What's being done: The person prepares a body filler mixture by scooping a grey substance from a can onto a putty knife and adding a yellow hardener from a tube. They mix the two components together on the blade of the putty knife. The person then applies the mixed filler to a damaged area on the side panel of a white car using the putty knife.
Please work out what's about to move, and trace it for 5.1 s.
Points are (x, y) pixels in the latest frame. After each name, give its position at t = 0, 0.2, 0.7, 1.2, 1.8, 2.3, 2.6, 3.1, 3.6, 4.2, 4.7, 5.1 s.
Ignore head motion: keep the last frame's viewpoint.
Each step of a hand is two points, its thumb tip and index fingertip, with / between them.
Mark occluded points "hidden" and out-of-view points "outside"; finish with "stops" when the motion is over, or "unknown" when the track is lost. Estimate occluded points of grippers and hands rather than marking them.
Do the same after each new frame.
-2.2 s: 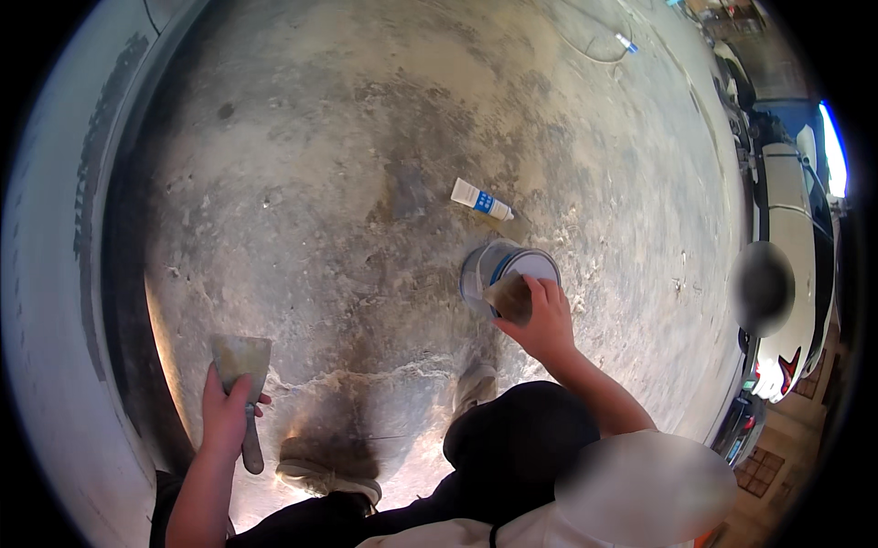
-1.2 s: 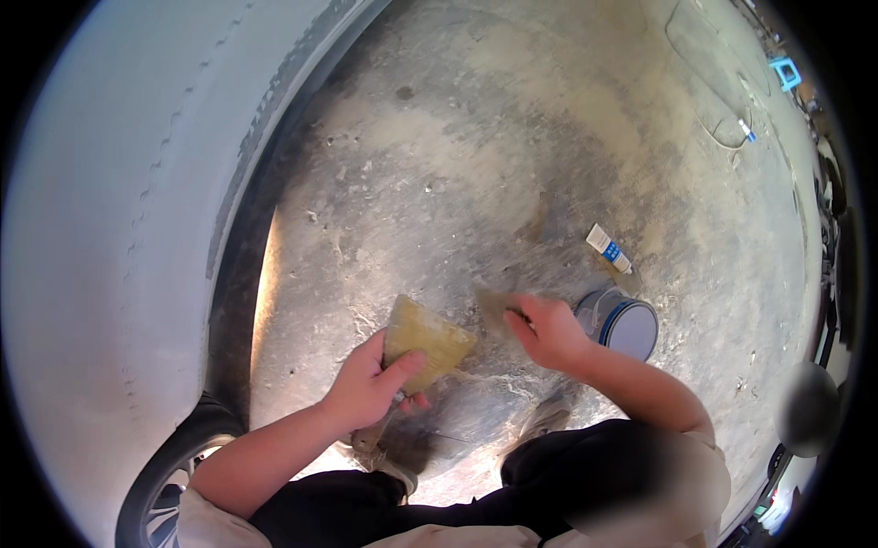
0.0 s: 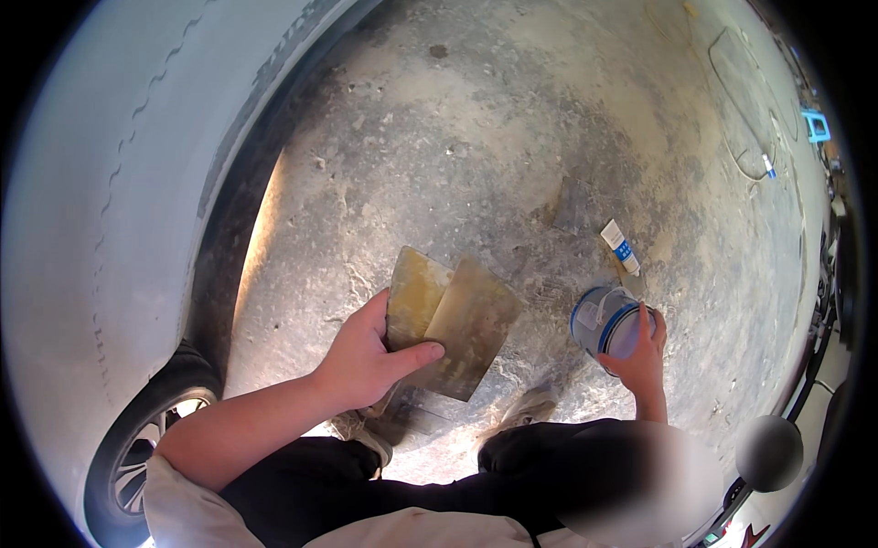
yellow-stained putty knife with handle: (413, 304) (409, 302) (403, 295) (420, 303) (454, 306) (393, 311) (401, 318) (482, 341) (573, 358) (586, 357) (577, 357) (584, 367)
rectangular metal scraper: (466, 329) (463, 327) (454, 323) (470, 328) (565, 318) (656, 377) (646, 372) (649, 376) (643, 372) (623, 371) (639, 375) (634, 380)
left hand: (438, 352)/(426, 300) (436, 349)/(423, 299) (424, 342)/(410, 293) (444, 347)/(430, 298) (449, 341)/(439, 302) (400, 331)/(395, 306) (406, 333)/(402, 313) (485, 338)/(475, 322) (576, 370)/(609, 332) (583, 365)/(615, 326) (577, 364)/(595, 316) (585, 371)/(597, 322)
right hand: (606, 359)/(648, 305) (611, 362)/(648, 307) (611, 360)/(648, 311) (552, 352)/(558, 315) (580, 328)/(577, 294) (663, 370)/(669, 373) (654, 365)/(661, 367) (654, 368)/(659, 370) (648, 363)/(653, 365) (632, 350)/(623, 343) (644, 367)/(647, 362) (640, 370)/(642, 367)

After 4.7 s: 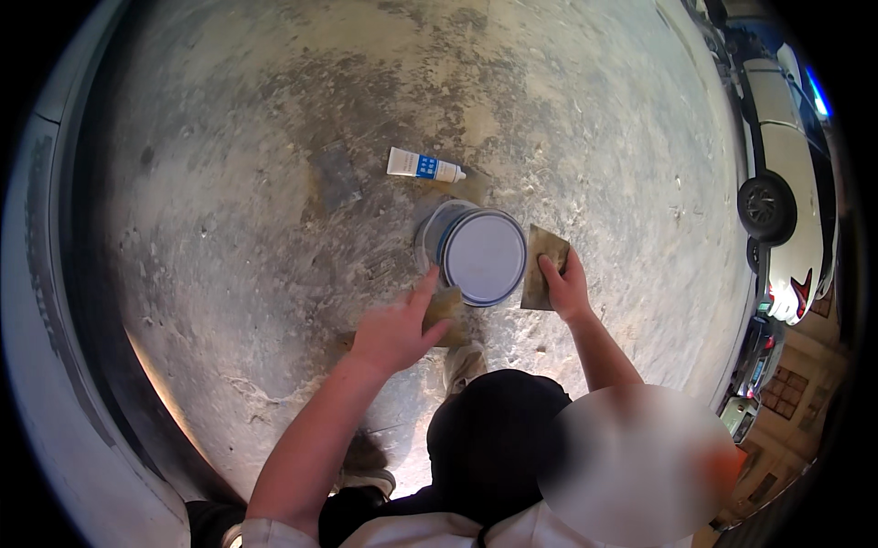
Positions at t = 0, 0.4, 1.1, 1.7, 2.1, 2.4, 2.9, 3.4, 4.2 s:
yellow-stained putty knife with handle: (439, 319) (455, 323) (442, 325) (371, 332) (309, 350) (263, 387) (264, 372) (259, 403) (435, 397)
rectangular metal scraper: (545, 269) (544, 275) (556, 259) (440, 184) (516, 223) (680, 335) (447, 292) (256, 352) (476, 371)
round grey can lid: (484, 256) (484, 256) (495, 244) (364, 218) stops
left hand: (446, 325)/(429, 266) (459, 327)/(437, 269) (448, 326)/(438, 270) (375, 334)/(349, 296) (311, 360)/(287, 329) (267, 405)/(247, 378) (261, 384)/(249, 362) (233, 418)/(211, 383) (58, 188)/(51, 143)
right hand: (543, 258)/(546, 248) (541, 263)/(544, 255) (554, 243)/(545, 241) (432, 169)/(440, 161) (535, 212)/(528, 187) (627, 303)/(653, 289) (442, 306)/(446, 246) (246, 353)/(245, 320) (477, 368)/(476, 321)

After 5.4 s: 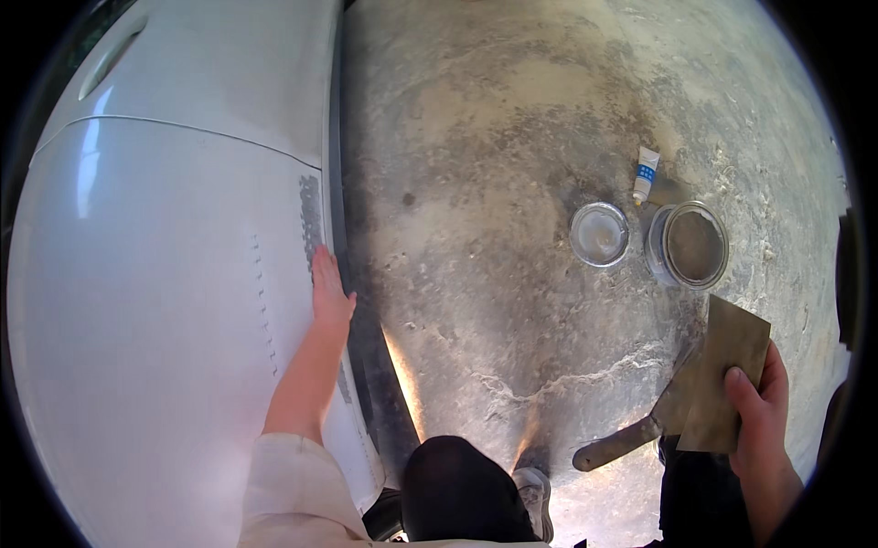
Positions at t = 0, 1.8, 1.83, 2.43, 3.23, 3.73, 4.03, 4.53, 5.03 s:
yellow-stained putty knife with handle: (675, 407) (699, 374) (698, 371) (675, 353) hidden hidden (499, 343) (484, 360) (510, 344)
rectangular metal scraper: (723, 375) (741, 347) (742, 346) (708, 336) (494, 377) (523, 347) (546, 321) (628, 250) (738, 246)
left hand: (351, 293)/(331, 255) (483, 352)/(486, 340) (489, 342)/(493, 330) (626, 405)/(620, 364) (697, 547)/(720, 545) (649, 475)/(654, 466) (512, 372)/(475, 330) (503, 391)/(492, 406) (519, 384)/(524, 385)
right hand: (734, 373)/(737, 330) (782, 365)/(777, 329) (775, 358)/(771, 326) (717, 332)/(721, 315) (509, 390)/(512, 369) (520, 380)/(526, 344) (541, 318)/(546, 282) (624, 248)/(626, 234) (752, 256)/(745, 226)

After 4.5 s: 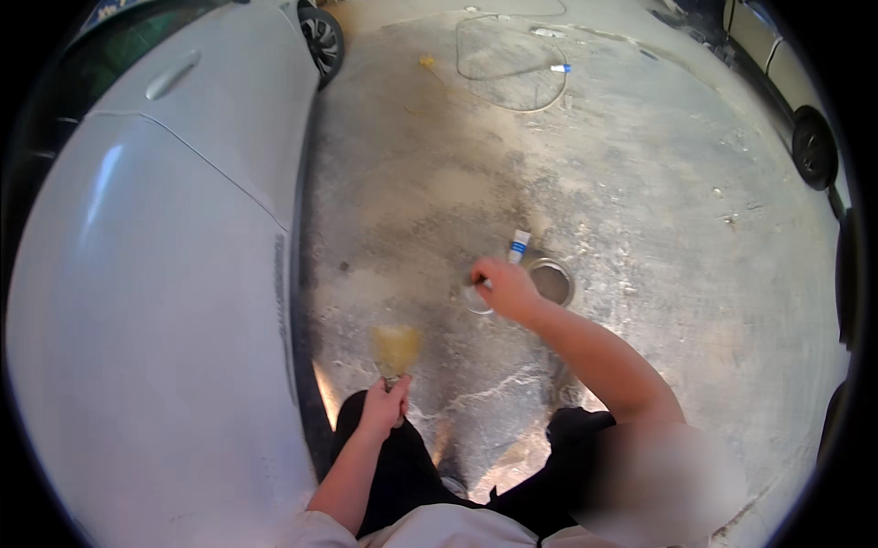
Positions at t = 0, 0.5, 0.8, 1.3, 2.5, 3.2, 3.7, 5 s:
yellow-stained putty knife with handle: (395, 356) (411, 342) (423, 336) (460, 353) (454, 323) (391, 306) (396, 320) (404, 316)
rectangular metal scraper: (480, 281) (577, 278) (549, 283) (541, 287) (563, 277) (439, 253) (433, 294) (459, 303)
left hand: (409, 377)/(403, 391) (418, 366)/(422, 371) (419, 357)/(426, 362) (460, 376)/(465, 382) (455, 343)/(463, 343) (380, 331)/(400, 333) (381, 338)/(394, 346) (390, 330)/(409, 345)
right hand: (478, 280)/(479, 272) (588, 282)/(583, 265) (566, 286)/(560, 284) (554, 292)/(553, 291) (589, 277)/(576, 269) (467, 282)/(475, 256) (454, 308)/(446, 296) (470, 301)/(448, 292)

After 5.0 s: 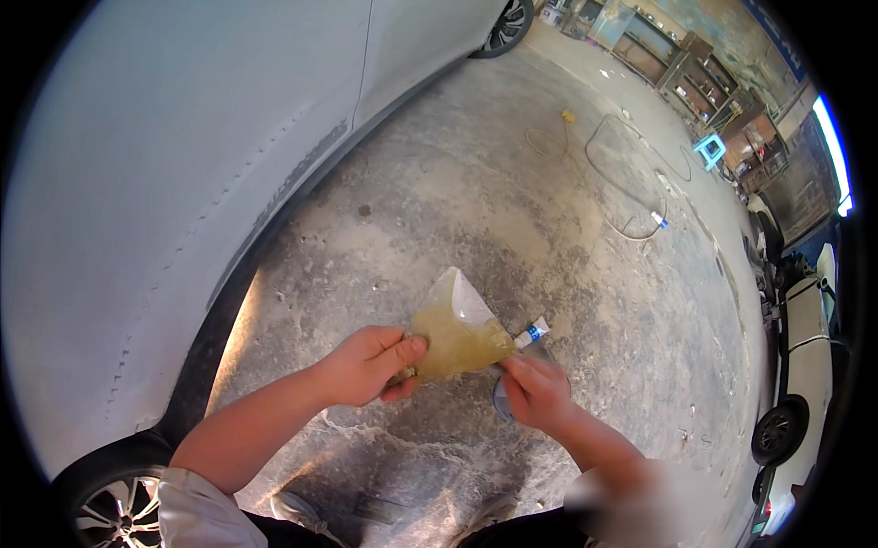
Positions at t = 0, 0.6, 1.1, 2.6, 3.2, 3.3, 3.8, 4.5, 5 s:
yellow-stained putty knife with handle: (451, 336) (479, 375) (463, 367) (376, 325) (408, 348) (410, 350) (415, 352) (438, 326) (442, 333)
rectangular metal scraper: (505, 364) (537, 382) (512, 313) (567, 364) (538, 394) (536, 396) (553, 403) (613, 347) (527, 327)
left hand: (425, 340)/(422, 369) (451, 379)/(440, 406) (437, 375)/(431, 398) (354, 328)/(366, 350) (389, 350)/(392, 372) (392, 352)/(395, 374) (397, 354)/(398, 377) (418, 340)/(418, 356) (416, 353)/(415, 367)
right hand: (514, 369)/(507, 346) (504, 373)/(476, 386) (524, 341)/(518, 321) (588, 368)/(589, 361) (544, 404)/(541, 396) (541, 405)/(538, 398) (567, 413)/(566, 405) (609, 374)/(621, 362) (530, 368)/(526, 338)

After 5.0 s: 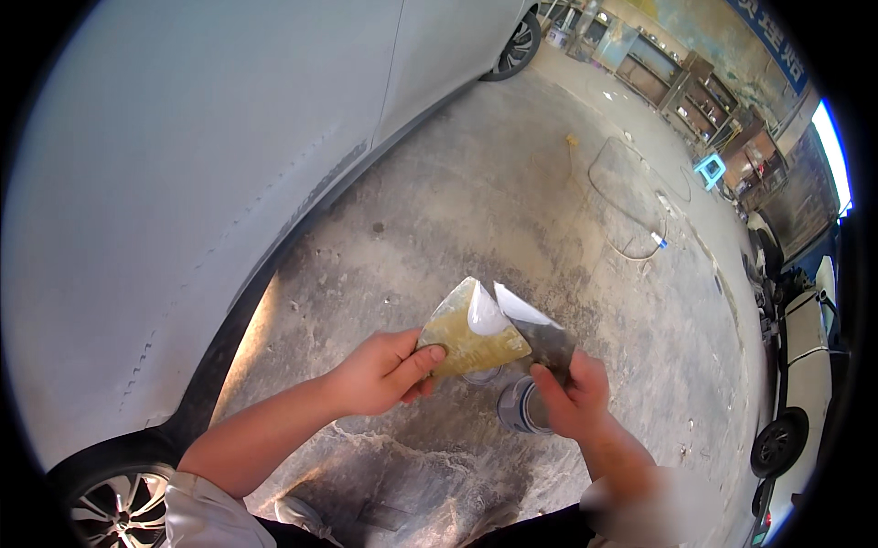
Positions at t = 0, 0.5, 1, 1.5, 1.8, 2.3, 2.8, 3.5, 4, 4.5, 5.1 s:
yellow-stained putty knife with handle: (464, 337) (449, 347) (446, 357) (467, 364) (457, 361) (454, 358) (455, 364) (443, 353) (436, 352) (415, 345) (421, 360)
rectangular metal scraper: (538, 333) (513, 359) (493, 355) (529, 333) (501, 351) (502, 355) (525, 353) (500, 375) (494, 366) (544, 356) (535, 406)
left hand: (441, 354)/(437, 368) (423, 360)/(414, 371) (422, 365)/(405, 378) (442, 373)/(433, 395) (436, 368)/(432, 391) (435, 365)/(434, 386) (436, 370)/(439, 389) (423, 359)/(422, 381) (416, 359)/(409, 382) (396, 350)/(396, 363) (411, 365)/(409, 376)
right hand: (540, 370)/(537, 342) (533, 379)/(516, 349) (521, 389)/(497, 356) (531, 366)/(536, 339) (518, 384)/(512, 356) (513, 387)/(516, 362) (518, 386)/(528, 357) (503, 394)/(503, 363) (506, 389)/(502, 361) (556, 382)/(561, 367) (546, 417)/(540, 409)

